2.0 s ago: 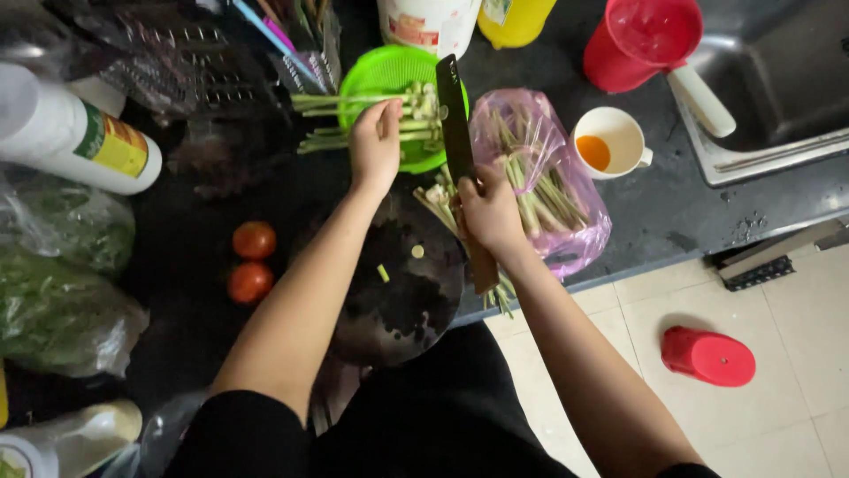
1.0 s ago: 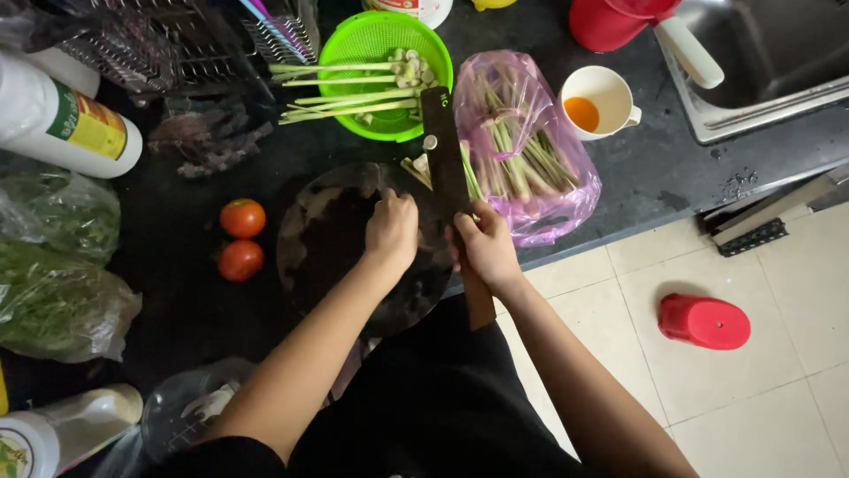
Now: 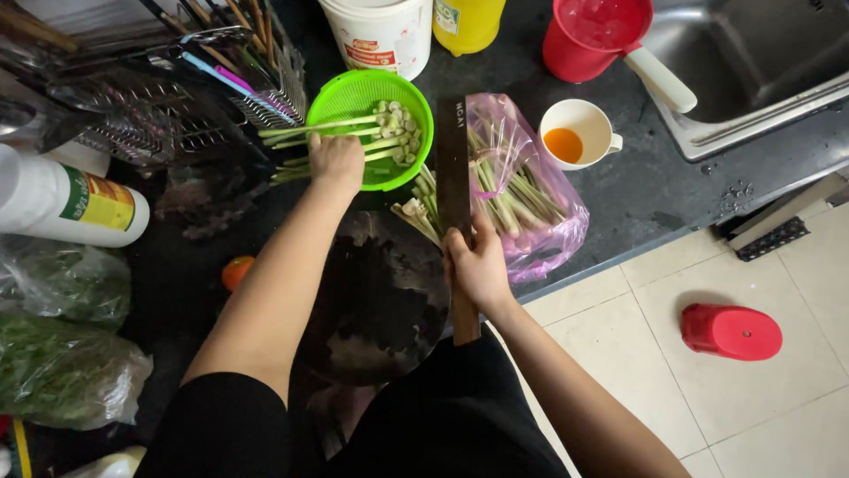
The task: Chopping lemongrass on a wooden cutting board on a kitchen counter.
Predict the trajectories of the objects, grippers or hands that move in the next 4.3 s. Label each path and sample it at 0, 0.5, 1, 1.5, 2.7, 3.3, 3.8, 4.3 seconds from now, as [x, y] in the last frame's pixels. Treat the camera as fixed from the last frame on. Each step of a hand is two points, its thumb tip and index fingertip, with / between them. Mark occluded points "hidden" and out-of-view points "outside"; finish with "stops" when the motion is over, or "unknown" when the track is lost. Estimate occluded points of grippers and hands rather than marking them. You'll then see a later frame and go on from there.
large knife with wooden handle: [456, 212] [445, 228] [411, 268] [405, 277] [394, 297] [384, 288] [393, 297] [383, 288]
bunch of lemongrass stalks: [338, 161] [290, 190] [334, 314] [324, 320] [327, 321] [322, 324] [326, 329] [319, 330]
left hand: [351, 150]/[350, 148] [306, 192]/[313, 182] [345, 320]/[335, 292] [358, 313]/[353, 292] [366, 297]/[364, 298] stops
right hand: [450, 231]/[453, 219] [442, 254]/[444, 242] [431, 301]/[430, 274] [418, 317]/[419, 289] [413, 318]/[413, 303] [397, 304]/[399, 294] [416, 329]/[414, 309] [402, 311]/[402, 299]

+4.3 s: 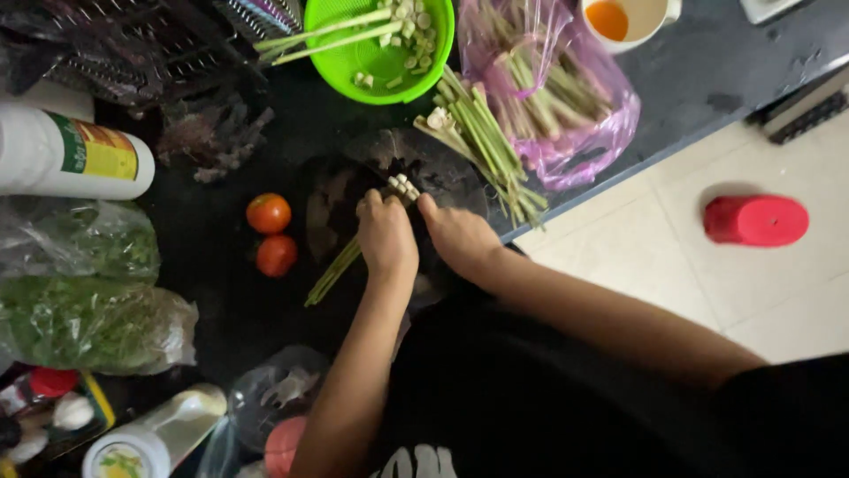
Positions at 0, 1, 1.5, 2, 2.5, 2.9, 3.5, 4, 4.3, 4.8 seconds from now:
bunch of lemongrass stalks: [353, 250] [361, 252] [361, 254] [359, 255] [362, 255] [360, 254] [368, 252] [356, 250] [355, 252] [338, 235]
left hand: [392, 211]/[393, 211] [390, 218]/[389, 221] [382, 209]/[383, 214] [383, 212]/[384, 215] [385, 212]/[385, 213] [377, 201]/[379, 200] [376, 197]/[376, 199] [381, 208]/[382, 210] [383, 213]/[376, 210] [369, 198]/[369, 199]
right hand: [435, 223]/[433, 210] [449, 230]/[443, 215] [445, 222]/[435, 205] [452, 226]/[454, 213] [441, 218]/[441, 207] [435, 212]/[433, 201] [437, 210]/[429, 192] [439, 215]/[440, 190] [445, 223]/[444, 207] [450, 215]/[448, 204]

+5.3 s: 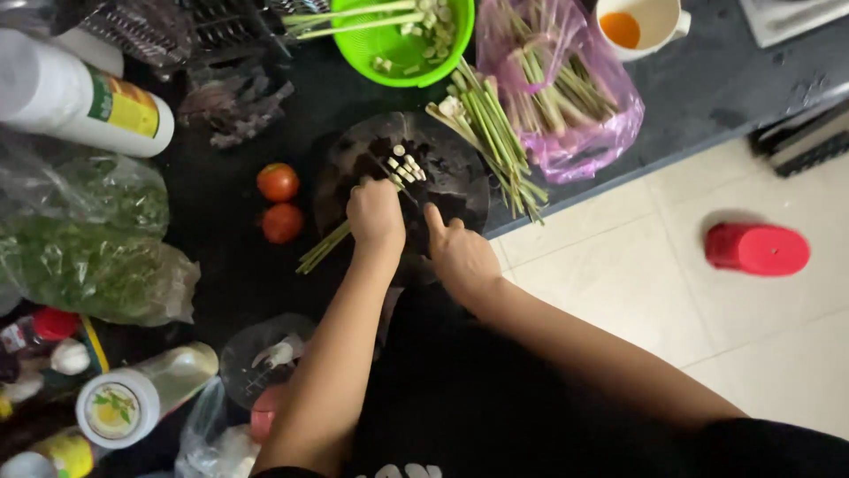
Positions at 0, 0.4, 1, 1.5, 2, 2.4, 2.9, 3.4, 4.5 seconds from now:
large knife with wooden handle: [417, 203] [421, 214] [405, 194] [410, 196] [421, 214] [405, 200] [406, 196] [404, 191] [412, 202]
right hand: [438, 240]/[435, 208] [449, 249]/[445, 228] [430, 226]/[430, 216] [434, 229]/[432, 216] [446, 252]/[445, 235] [428, 232]/[427, 218] [429, 234]/[423, 209] [426, 217]/[421, 189] [436, 236]/[432, 216]

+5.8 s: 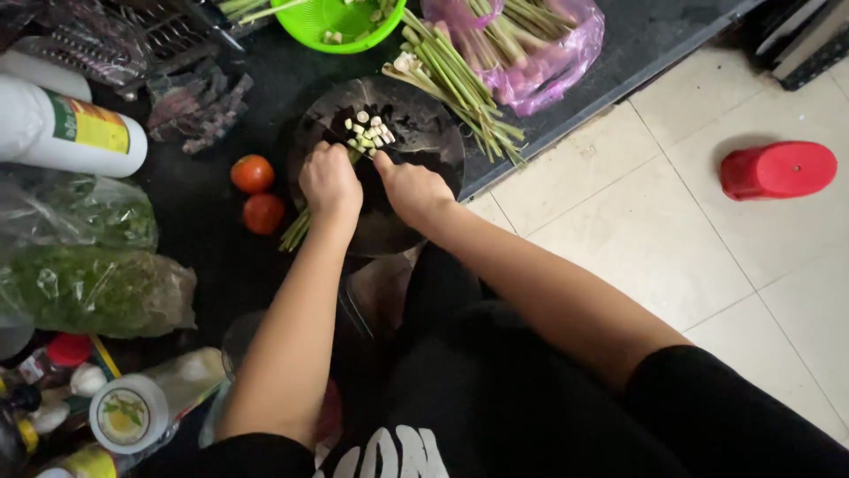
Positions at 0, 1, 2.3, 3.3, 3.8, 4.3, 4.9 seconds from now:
large knife with wooden handle: [367, 155] [382, 167] [367, 168] [356, 157] [376, 165] [377, 176] [353, 160]
left hand: [338, 157]/[341, 160] [345, 162]/[343, 159] [334, 165]/[335, 169] [339, 163]/[340, 164] [346, 173]/[333, 152] [333, 167]/[333, 171] [336, 171]/[335, 173]
right hand: [394, 177]/[385, 158] [410, 191]/[405, 176] [392, 192]/[384, 174] [380, 175]/[374, 160] [394, 187]/[396, 174] [403, 201]/[397, 178] [378, 184]/[377, 172]

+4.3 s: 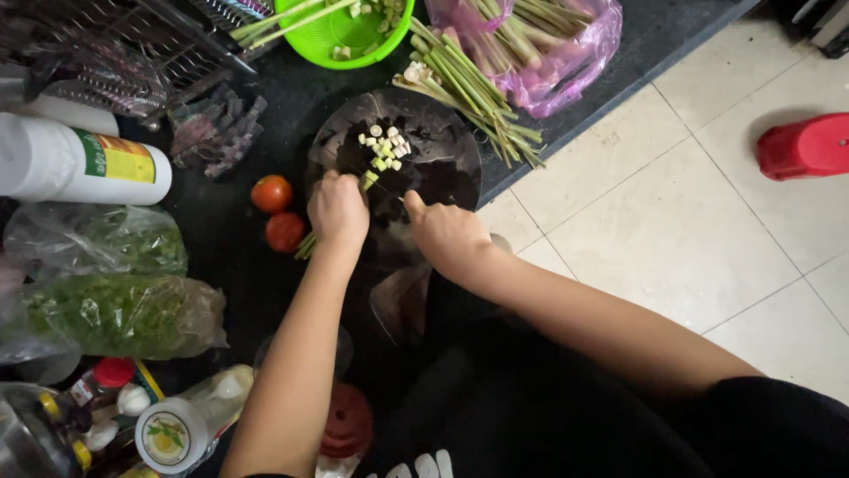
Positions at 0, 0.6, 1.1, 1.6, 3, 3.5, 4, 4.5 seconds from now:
large knife with wooden handle: [397, 198] [371, 184] [377, 188] [359, 176] [596, 105] [472, 158] [440, 173] [463, 180]
bunch of lemongrass stalks: [332, 220] [332, 223] [329, 221] [326, 224] [478, 72] hidden hidden hidden
left hand: [352, 189]/[351, 192] [355, 194]/[354, 195] [355, 194]/[353, 193] [349, 185]/[351, 190] [465, 36]/[465, 46] [279, 149]/[279, 140] [279, 149]/[279, 144] [374, 160]/[360, 133]
right hand: [424, 222]/[417, 198] [398, 205]/[396, 193] [404, 206]/[400, 196] [383, 191]/[381, 181] [577, 121]/[592, 118] [469, 168]/[489, 157] [462, 200]/[470, 184] [471, 194]/[483, 193]

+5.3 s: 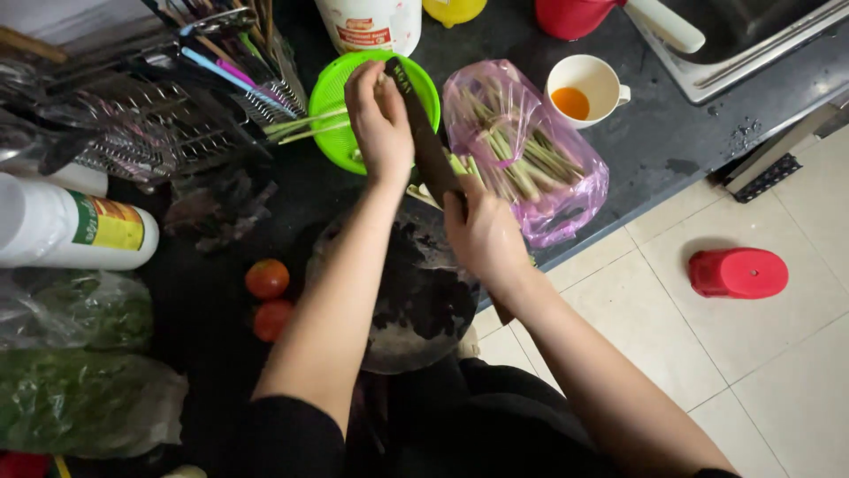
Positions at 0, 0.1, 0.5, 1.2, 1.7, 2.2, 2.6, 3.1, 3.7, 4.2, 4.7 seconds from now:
large knife with wooden handle: [440, 179] [446, 166] [440, 165] [528, 224] [504, 256] [449, 283] [433, 289] [416, 286] [426, 300] [405, 281] [412, 294]
pair of lemongrass stalks: [322, 122] [322, 122] [322, 122] [336, 112] [319, 223] [358, 305] [347, 307] [341, 317] [336, 321] stops
left hand: [385, 81]/[374, 61] [380, 79]/[367, 66] [440, 185]/[456, 148] [357, 99]/[355, 89] [339, 223]/[344, 199] [379, 299]/[373, 275] [371, 297]/[373, 268] [384, 278]/[384, 281] [382, 278]/[381, 282] [383, 279]/[383, 282] [379, 284]/[377, 287]
right hand: [446, 198]/[454, 186] [455, 185]/[464, 169] [457, 198]/[451, 162] [541, 261]/[546, 238] [517, 290]/[518, 268] [464, 305]/[460, 280] [450, 317]/[443, 293] [441, 319]/[436, 299] [453, 337]/[450, 318] [429, 308]/[428, 299] [434, 323]/[430, 306]

